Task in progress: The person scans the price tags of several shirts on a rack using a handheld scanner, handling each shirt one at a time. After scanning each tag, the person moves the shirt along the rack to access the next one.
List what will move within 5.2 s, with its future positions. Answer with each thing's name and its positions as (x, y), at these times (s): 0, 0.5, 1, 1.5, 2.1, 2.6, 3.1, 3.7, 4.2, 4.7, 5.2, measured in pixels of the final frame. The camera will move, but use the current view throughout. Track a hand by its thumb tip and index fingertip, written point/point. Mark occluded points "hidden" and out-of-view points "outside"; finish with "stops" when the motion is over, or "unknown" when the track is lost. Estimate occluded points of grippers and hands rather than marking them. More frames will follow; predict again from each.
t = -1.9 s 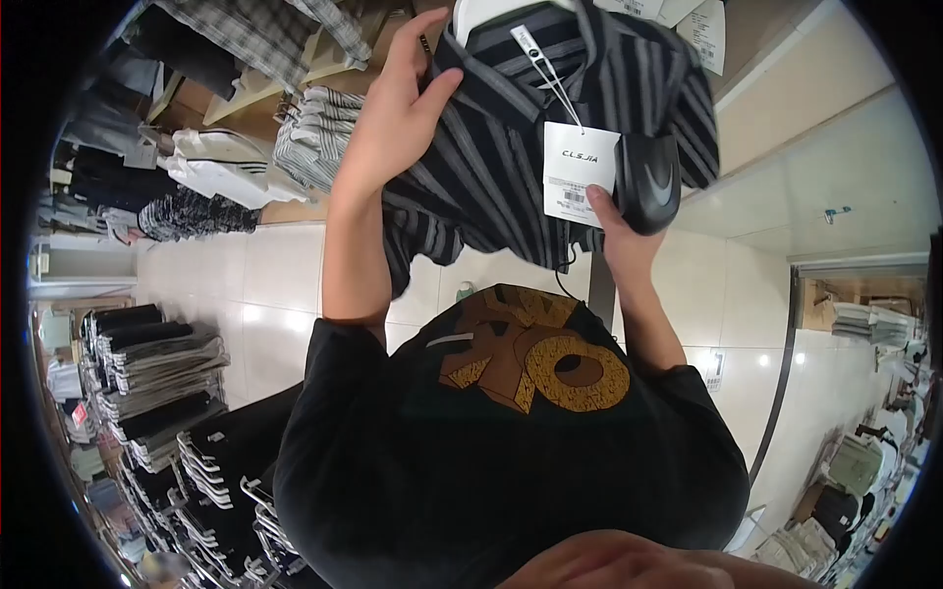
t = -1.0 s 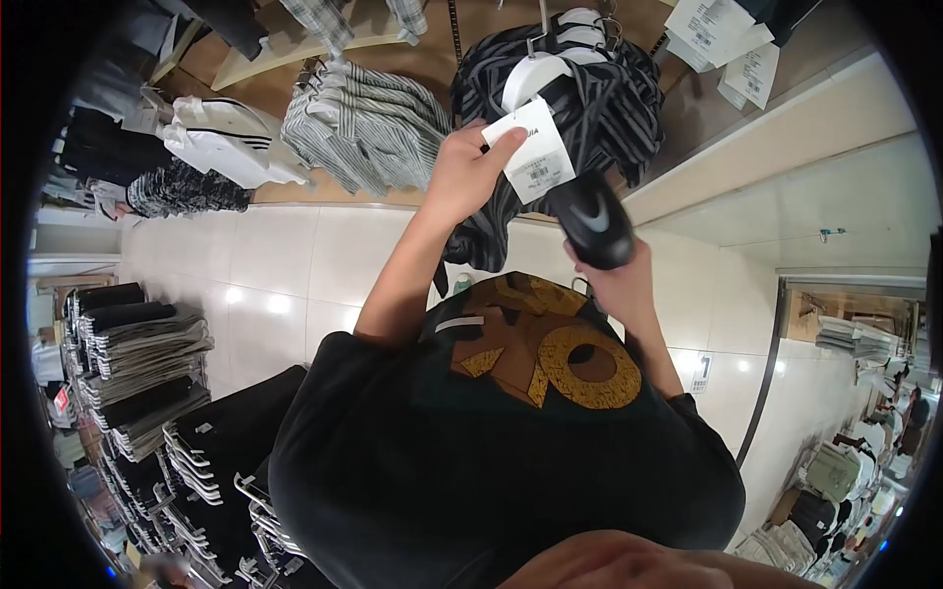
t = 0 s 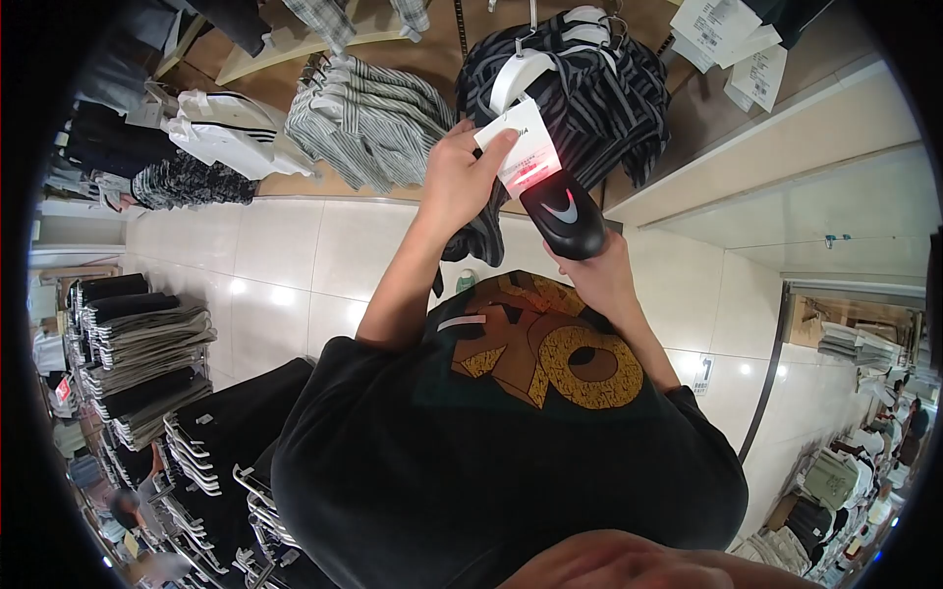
black handheld barcode scanner: (564, 215) (565, 216) (573, 212) (630, 187) (675, 109) (651, 96) (643, 98) (613, 149) (374, 111) (356, 82) (354, 91)
black and grey striped shirt: (501, 177) (503, 184) (494, 167) (438, 120) (626, 91) (624, 101) (601, 98) (306, 175) stops
left hand: (512, 136)/(507, 139) (513, 138)/(506, 139) (504, 135)/(498, 134) (478, 193)/(487, 186) (592, 85)/(567, 72) (582, 91)/(557, 85) (571, 87)/(552, 79) (411, 223)/(404, 215) (323, 245)/(325, 242) (288, 121)/(291, 109) (320, 104)/(325, 93)
right hand: (552, 250)/(561, 235) (550, 246)/(562, 244) (552, 239)/(564, 233) (597, 190)/(614, 182) (656, 120)/(674, 106) (637, 114)/(649, 105) (629, 110)/(641, 103) (582, 151)/(597, 144) (360, 134)/(366, 121) (352, 93)/(358, 80) (353, 96)/(357, 82)

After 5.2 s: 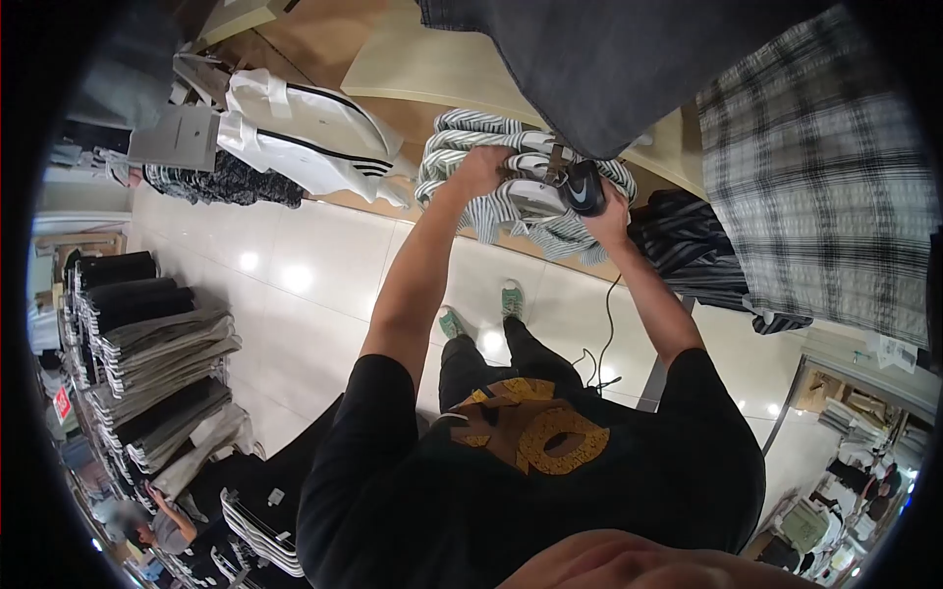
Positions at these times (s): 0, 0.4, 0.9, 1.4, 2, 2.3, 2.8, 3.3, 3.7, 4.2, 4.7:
black handheld barcode scanner: (582, 188) (612, 202) (656, 287) (785, 569) (617, 582) (565, 497) (526, 513) outside (496, 542) (446, 460) (439, 458)
white and green striped shirt: (528, 211) (533, 210) (568, 239) (679, 478) (510, 544) (466, 565) (430, 459) (398, 438) (403, 446) (406, 390) (399, 384)
left hand: (507, 171)/(516, 156) (528, 172)/(544, 156) (520, 170)/(525, 152) (660, 551)/(749, 540) unknown
right hand: (577, 194)/(590, 177) (603, 215)/(622, 193) (645, 301)/(670, 288) (754, 567)/(807, 562) (556, 553)/(607, 565) (529, 473)/(596, 495) (445, 489)/(505, 483) (423, 553)/(468, 555) (417, 512)/(442, 502) (424, 477)/(436, 466) (412, 474)/(428, 465)

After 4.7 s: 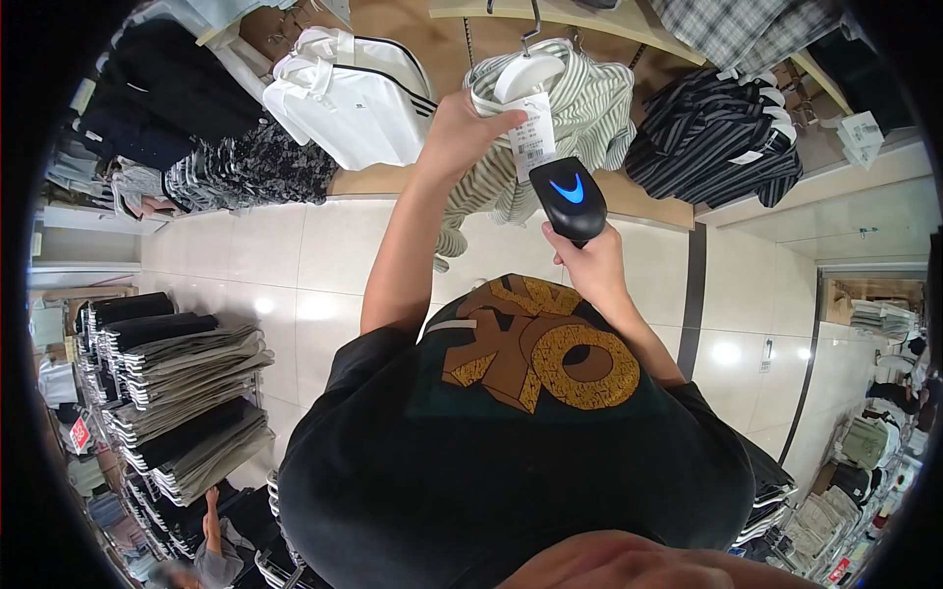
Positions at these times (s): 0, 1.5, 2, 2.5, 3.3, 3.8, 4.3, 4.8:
black handheld barcode scanner: (569, 199) (623, 104) (609, 68) (610, 68) (555, 78) (358, 127) (274, 149) (226, 137)
white and green striped shirt: (516, 159) (558, 172) (550, 132) (548, 121) (526, 124) stops
left hand: (522, 116)/(519, 99) (571, 105)/(554, 92) (563, 97)/(547, 83) (566, 94)/(554, 78) (519, 137)/(507, 123) (358, 181)/(360, 177) (287, 221)/(293, 218) (224, 207)/(229, 206)
right hand: (544, 230)/(555, 227) (607, 115)/(615, 108) (591, 79)/(592, 71) (591, 77)/(595, 68) (539, 99)/(539, 99) (352, 154)/(355, 155) (272, 171)/(277, 170) (225, 157)/(231, 155)

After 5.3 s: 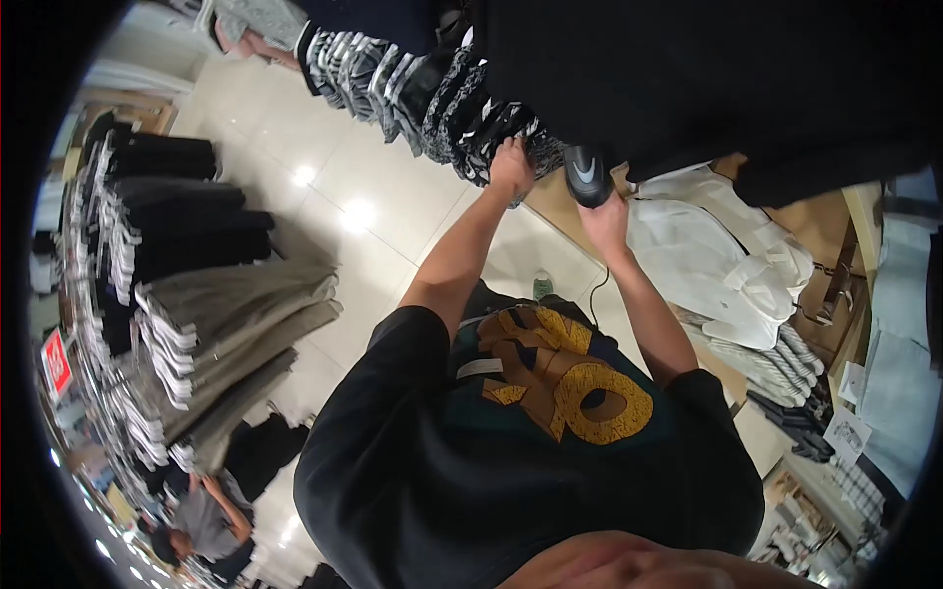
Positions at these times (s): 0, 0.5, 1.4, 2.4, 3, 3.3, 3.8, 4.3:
black handheld barcode scanner: (588, 174) (558, 141) (605, 377) (534, 409) (524, 440) (358, 371) (374, 340) (399, 350)
black and white paisley shirt: (539, 152) (530, 161) (548, 347) (393, 322) (307, 298) (332, 315) stops
left hand: (530, 158)/(522, 139) (538, 164)/(547, 158) (543, 292)/(560, 264) (438, 312)/(454, 257) (298, 228)/(347, 184) (384, 275)/(417, 275) (373, 280)/(403, 279) (353, 250)/(394, 242)
right hand: (576, 191)/(589, 179) (552, 150)/(573, 143) (584, 397)/(614, 363) (505, 365)/(530, 367) (440, 389)/(479, 396) (364, 372)/(381, 388) (360, 355)/(384, 339) (380, 366)/(404, 351)

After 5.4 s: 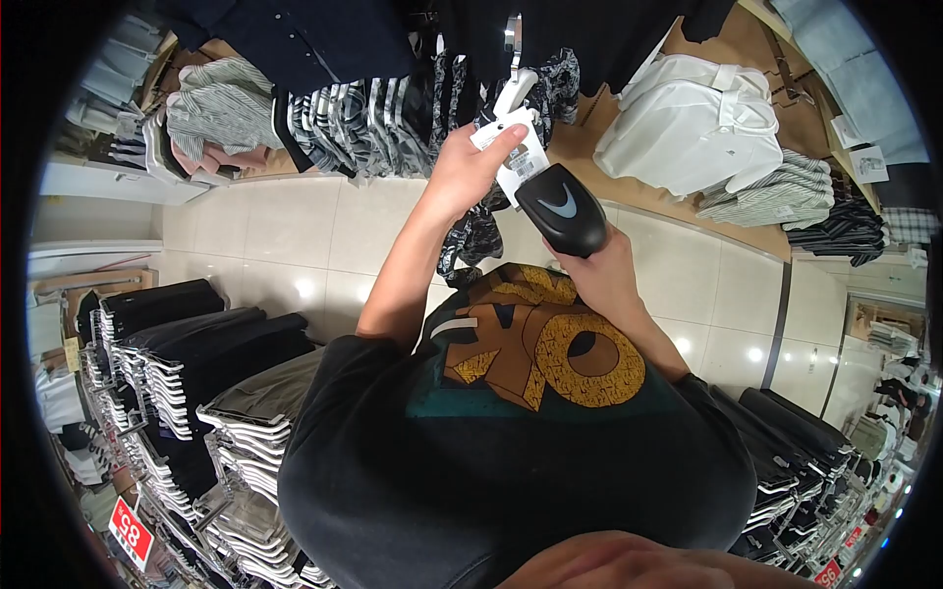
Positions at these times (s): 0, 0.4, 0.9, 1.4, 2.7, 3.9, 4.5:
black handheld barcode scanner: (561, 211) (619, 187) (699, 175) (692, 167) (586, 95) (622, 102) (655, 107)
black and white paisley shirt: (489, 199) (486, 196) (597, 152) (636, 153) (579, 75) (582, 65) (582, 65)
left hand: (523, 131)/(522, 135) (526, 143)/(522, 145) (591, 162)/(584, 146) (594, 56)/(585, 45) (533, 23)/(534, 12) (557, 52)/(562, 6) (602, 12)/(582, 3)
right hand: (552, 239)/(562, 219) (588, 212)/(604, 194) (684, 198)/(695, 164) (691, 187)/(694, 175) (580, 107)/(594, 95) (604, 127)/(614, 106) (609, 111)/(653, 92)

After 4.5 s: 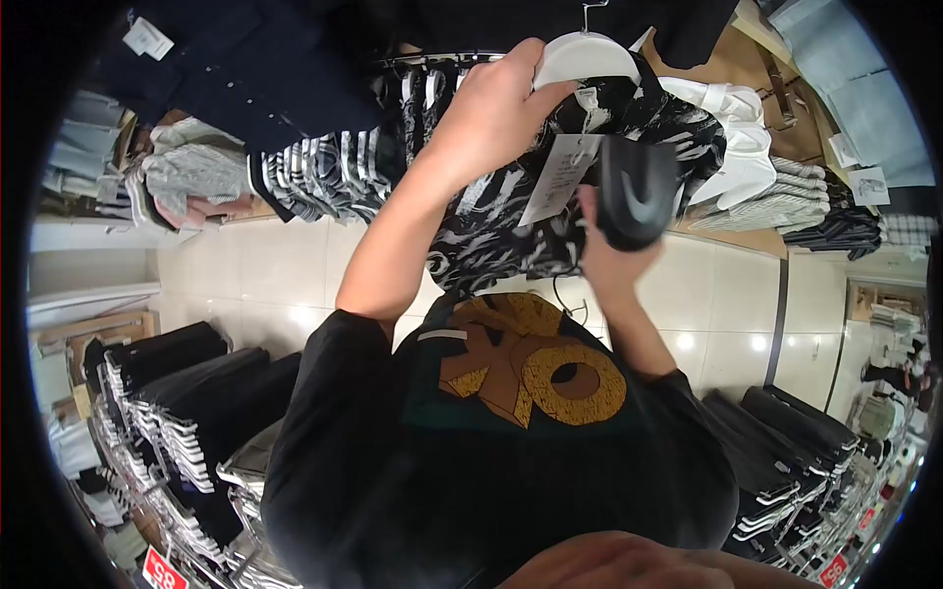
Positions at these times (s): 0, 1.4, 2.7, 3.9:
black handheld barcode scanner: (635, 191) (429, 258) (489, 256) (580, 205)
black shirt with white leaf print: (538, 199) (476, 200) (433, 205) (433, 225)
left hand: (571, 86)/(546, 71) (434, 187)/(447, 167) (424, 170)/(423, 140) (423, 191)/(421, 158)
right hand: (583, 201)/(634, 170) (445, 257)/(444, 226) (471, 287)/(488, 276) (535, 230)/(560, 206)

